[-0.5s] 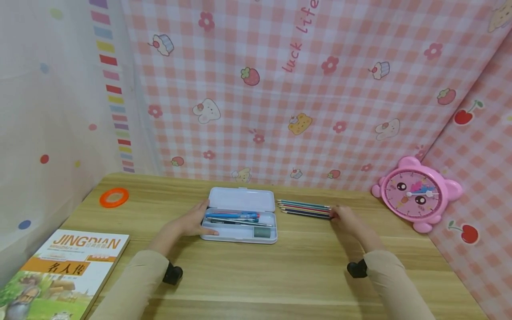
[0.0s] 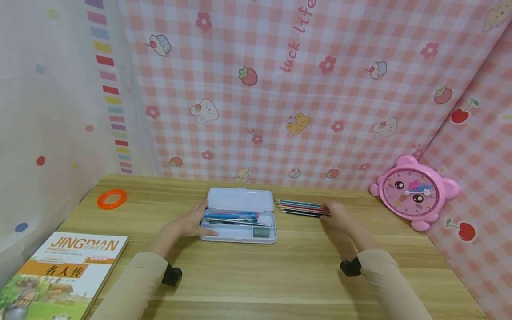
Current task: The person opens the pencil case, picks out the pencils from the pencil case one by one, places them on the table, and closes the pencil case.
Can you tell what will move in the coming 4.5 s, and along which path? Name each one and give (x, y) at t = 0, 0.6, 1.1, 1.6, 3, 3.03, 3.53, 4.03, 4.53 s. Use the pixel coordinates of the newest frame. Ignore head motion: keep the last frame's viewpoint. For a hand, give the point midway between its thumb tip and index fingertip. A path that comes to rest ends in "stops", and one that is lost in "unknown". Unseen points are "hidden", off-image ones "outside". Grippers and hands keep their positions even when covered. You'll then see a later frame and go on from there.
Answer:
green striped pencil: (238, 224) (238, 224) (236, 223) (235, 220) (278, 206) (280, 206) (306, 213) (308, 216) (309, 216)
right hand: (317, 212) (276, 211) (257, 222) (258, 222) (297, 208) (298, 208) (320, 212) (324, 215) (325, 216)

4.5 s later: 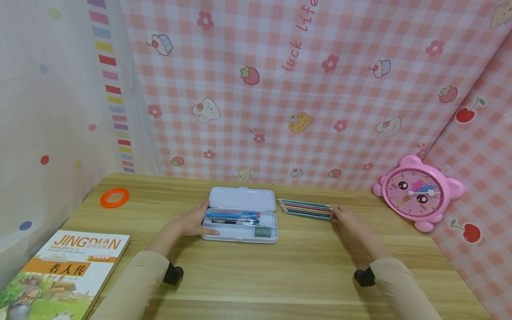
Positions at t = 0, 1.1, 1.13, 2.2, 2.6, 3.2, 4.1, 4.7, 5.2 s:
left hand: (215, 212) (215, 212) (215, 212) (214, 189) (213, 189) (211, 189) (208, 195) (209, 211) (209, 216)
right hand: (327, 216) (276, 203) (275, 203) (273, 201) (273, 189) (275, 185) (276, 196) (272, 213) (270, 217)

